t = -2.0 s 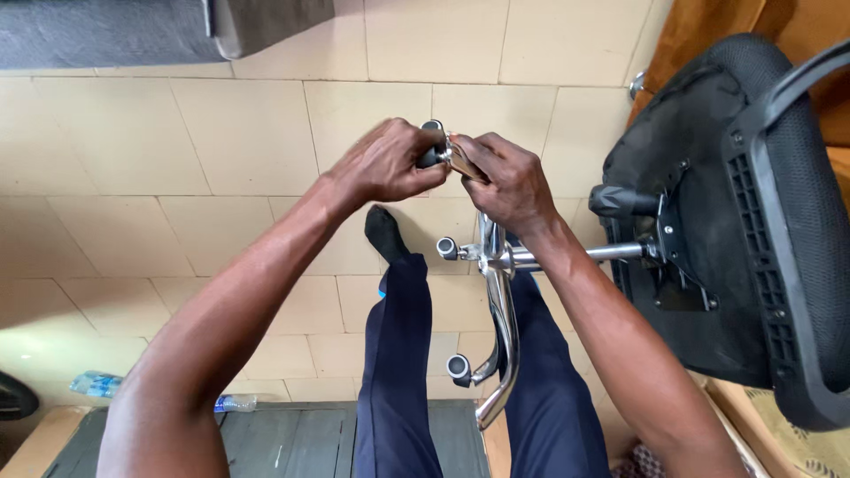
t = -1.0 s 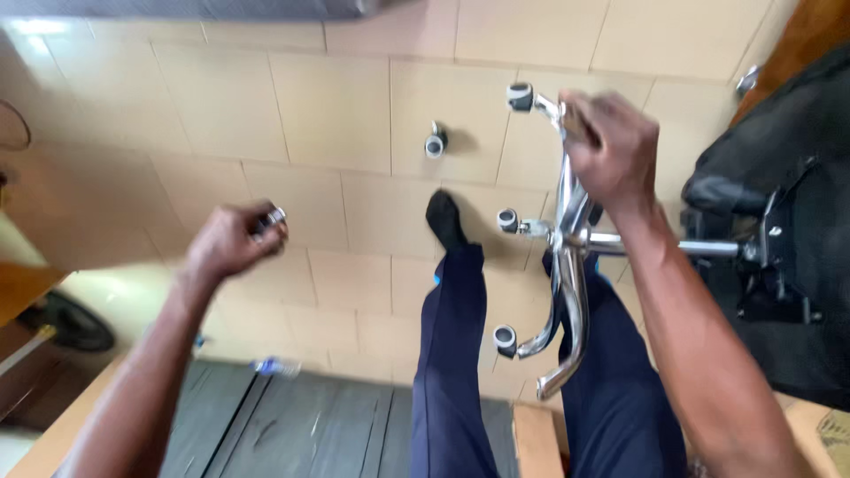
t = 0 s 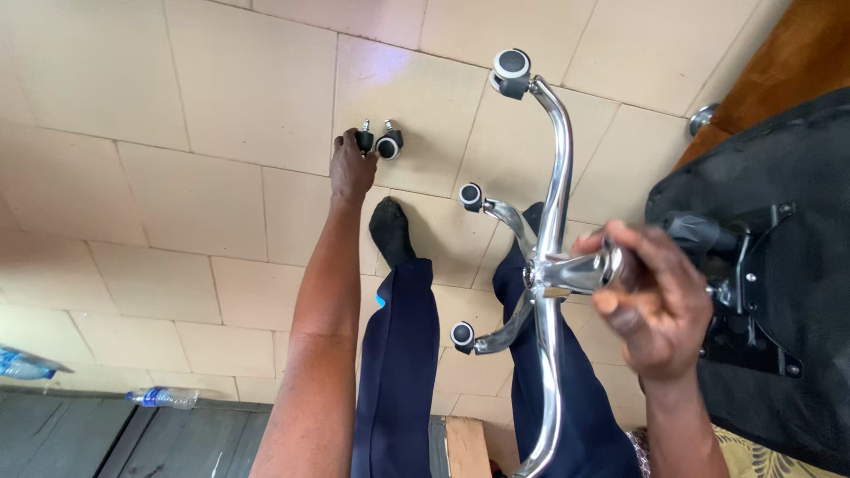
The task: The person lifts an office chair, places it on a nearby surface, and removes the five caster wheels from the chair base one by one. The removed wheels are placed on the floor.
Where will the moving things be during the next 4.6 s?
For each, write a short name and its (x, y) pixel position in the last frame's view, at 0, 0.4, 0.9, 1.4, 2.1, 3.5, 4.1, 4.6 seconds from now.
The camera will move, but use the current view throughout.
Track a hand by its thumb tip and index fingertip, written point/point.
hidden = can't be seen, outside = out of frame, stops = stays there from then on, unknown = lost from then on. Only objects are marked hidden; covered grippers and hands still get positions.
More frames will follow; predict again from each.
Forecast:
black office chair with chrome base: (730, 289) (754, 317) (798, 368) (808, 399) (798, 399) (788, 387) (777, 375) (824, 374)
black and white caster wheel: (511, 72) (511, 72) (510, 160) (526, 312) (521, 382) (497, 410) (499, 400) (102, 440)
left hand: (375, 155)/(353, 132) (416, 154)/(395, 121) (549, 170)/(539, 117) (541, 345)/(534, 296) (540, 409)/(520, 374) (498, 421)/(479, 400) (493, 410)/(476, 397) (182, 427)/(175, 394)
right hand: (607, 297)/(614, 230) (558, 428)/(563, 370) outside/(510, 435) (536, 310)/(545, 282) (532, 357)/(551, 357) (522, 384)/(546, 390) (524, 381)/(549, 389) (538, 380)/(566, 394)

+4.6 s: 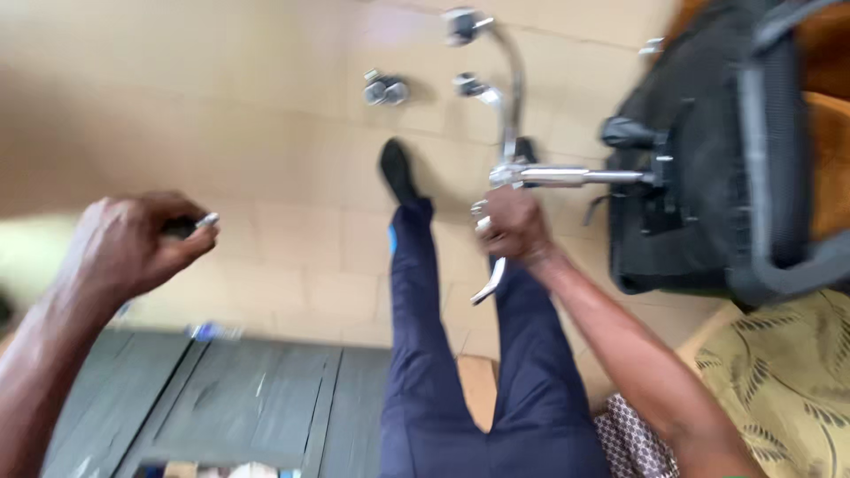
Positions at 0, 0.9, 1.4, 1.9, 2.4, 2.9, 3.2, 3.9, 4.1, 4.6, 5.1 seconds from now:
black office chair with chrome base: (661, 177) (589, 157) (606, 167) (623, 183) (635, 188) (634, 199) (629, 196) (620, 187) (618, 182) (620, 174) (614, 176)
black and white caster wheel: (183, 227) (369, 139) stops
black and white caster wheel: (461, 25) (461, 25) (461, 25) (461, 25) (447, 148) (442, 161) (442, 183) (450, 199) (449, 216) (448, 236) (446, 235)
left hand: (232, 223)/(225, 213) (378, 141)/(361, 136) (374, 147)/(347, 133) (437, 190)/(426, 115) (457, 171)/(461, 130) (460, 183)/(453, 146) (453, 202)/(454, 169) (459, 214)/(449, 193) (454, 233)/(449, 215) (447, 249)/(455, 227) (448, 244)/(445, 229)
right hand: (483, 229)/(500, 228) (474, 262)/(487, 268) (467, 303)/(476, 302) (464, 312)/(456, 307) (466, 309)/(448, 292) (477, 201)/(483, 147) (466, 204)/(464, 171) (462, 216)/(471, 191) (459, 232)/(481, 213) (465, 239)/(484, 227) (469, 237)/(486, 225)

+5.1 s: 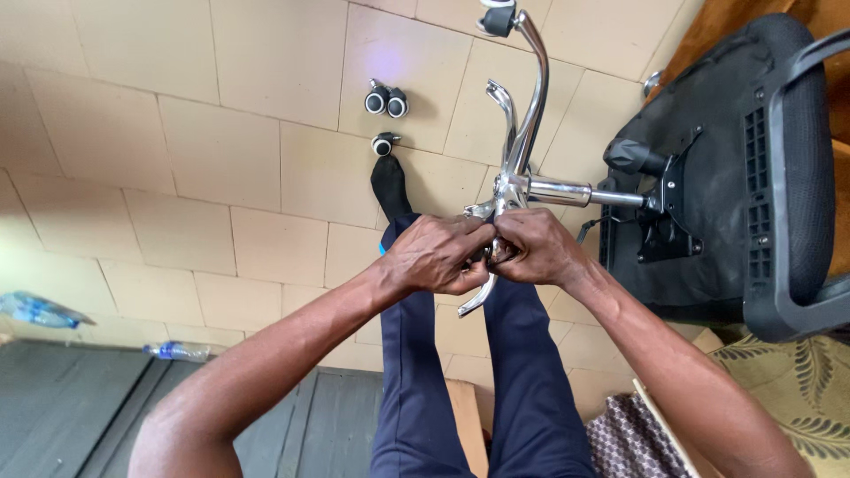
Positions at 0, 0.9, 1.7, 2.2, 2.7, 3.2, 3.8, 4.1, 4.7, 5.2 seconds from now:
black office chair with chrome base: (661, 203) (643, 195) (635, 178) (639, 186) (645, 204) (647, 210) (659, 207) (660, 203) (648, 199) (650, 200)
black and white caster wheel: (474, 252) (391, 222) (373, 132) (367, 121) stops
black and white caster wheel: (498, 17) (498, 17) (498, 17) (498, 17) (469, 215) (464, 206) (471, 218) (469, 227) (263, 250) (449, 222)
left hand: (477, 262)/(475, 245) (395, 230)/(394, 207) (381, 141)/(366, 126) (420, 155)/(415, 123) (473, 240)/(488, 188) (478, 228)/(479, 180) (489, 233)/(481, 210) (483, 244)/(479, 217) (285, 254)/(279, 233) (470, 238)/(468, 209)
right hand: (496, 255)/(517, 244) (492, 259)/(515, 255) (479, 315)/(469, 308) (468, 307)/(457, 300) (475, 299)/(471, 286) (492, 227)/(496, 185) (495, 236)/(499, 200) (494, 246)/(505, 218) (495, 194)/(516, 186) (493, 231)/(510, 213)

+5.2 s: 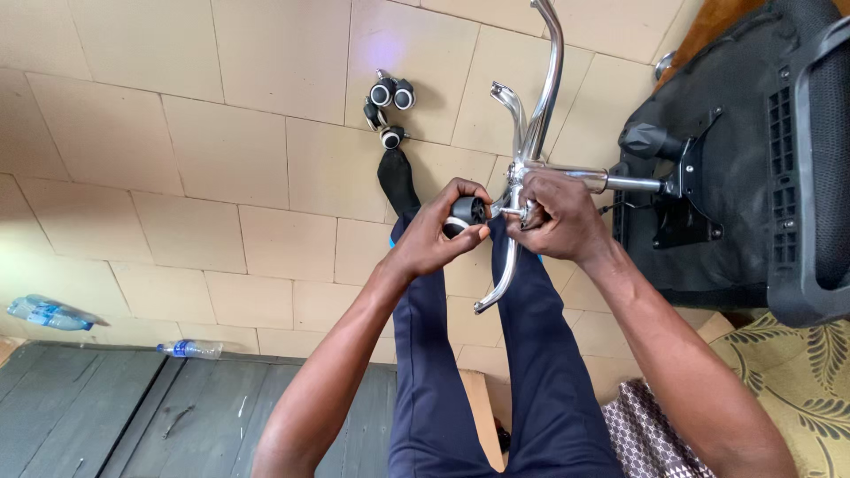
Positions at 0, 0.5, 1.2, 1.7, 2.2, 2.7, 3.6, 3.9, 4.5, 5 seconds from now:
black and white caster wheel: (465, 215) (468, 217) (472, 223) (473, 227) (480, 227) (477, 246) (472, 258) (472, 266) stops
left hand: (486, 232)/(483, 201) (485, 232)/(491, 210) (489, 241)/(497, 217) (491, 245)/(487, 205) (494, 238)/(498, 180) (489, 218)/(495, 161) (490, 267)/(480, 249) (482, 277)/(477, 262) stops
right hand: (509, 224)/(527, 204) (502, 235)/(517, 219) (500, 237)/(519, 219) (503, 233)/(524, 220) (498, 237)/(510, 219) (504, 239)/(503, 219) (510, 245)/(523, 236) (512, 256)/(521, 244) stops

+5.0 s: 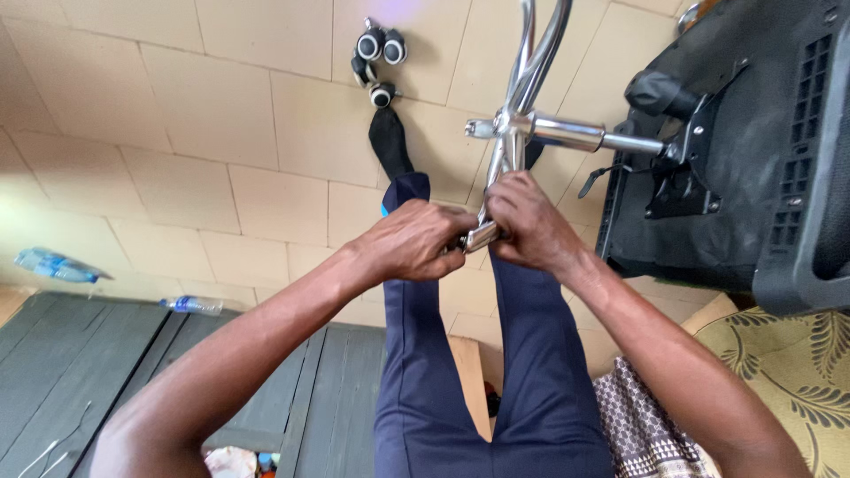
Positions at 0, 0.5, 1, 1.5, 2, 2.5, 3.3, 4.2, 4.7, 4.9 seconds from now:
black and white caster wheel: (453, 243) (441, 244) (390, 254) (437, 230) (438, 226) (443, 226) (452, 232) (444, 234) stops
left hand: (455, 253)/(458, 238) (446, 260)/(446, 247) (422, 263)/(420, 211) (452, 253)/(474, 186) (448, 248)/(478, 191) (452, 248)/(481, 185) (464, 250)/(477, 163) (464, 249)/(463, 199) (467, 238)/(468, 202) (469, 223)/(469, 203)
right hand: (495, 231)/(501, 221) (494, 244)/(497, 224) (510, 213)/(510, 203) (499, 214)/(504, 204) (498, 218)/(504, 210) (497, 218)/(500, 206) (499, 217)/(499, 206) (488, 209)/(497, 199) stops

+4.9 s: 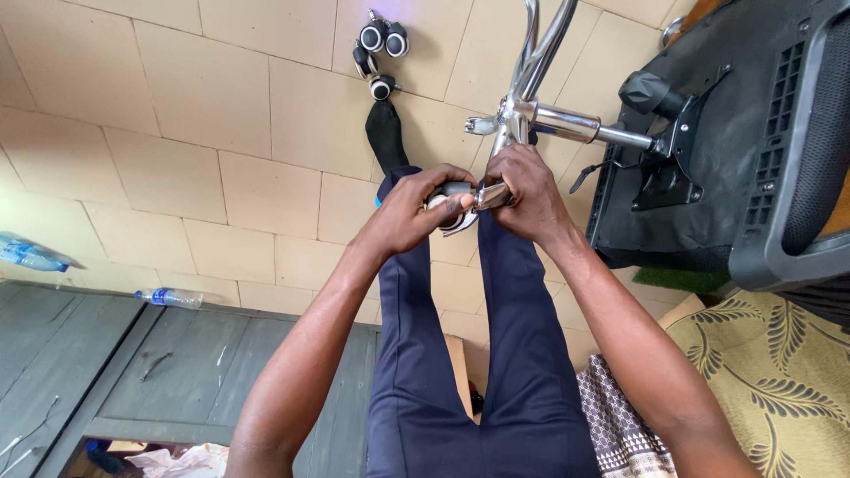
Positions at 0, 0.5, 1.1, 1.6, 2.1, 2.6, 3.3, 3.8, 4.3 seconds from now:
black office chair with chrome base: (664, 145) (665, 144) (668, 143) (669, 144) (735, 152) stops
black and white caster wheel: (450, 199) (450, 197) (452, 199) (454, 200) (525, 246) stops
left hand: (471, 200)/(470, 184) (470, 213)/(472, 187) (474, 219)/(477, 190) (463, 223)/(469, 166) (456, 236)/(463, 185) (449, 307)/(467, 267) (417, 320)/(441, 296) (420, 284)/(465, 257) (457, 196)/(501, 186)
right hand: (483, 190)/(492, 184) (483, 194)/(494, 184) (486, 194)/(495, 185) (498, 199)/(491, 150) (535, 218)/(555, 163) (544, 298)/(554, 270) (518, 347)/(531, 324) (500, 298)/(516, 274) (463, 213)/(464, 196)

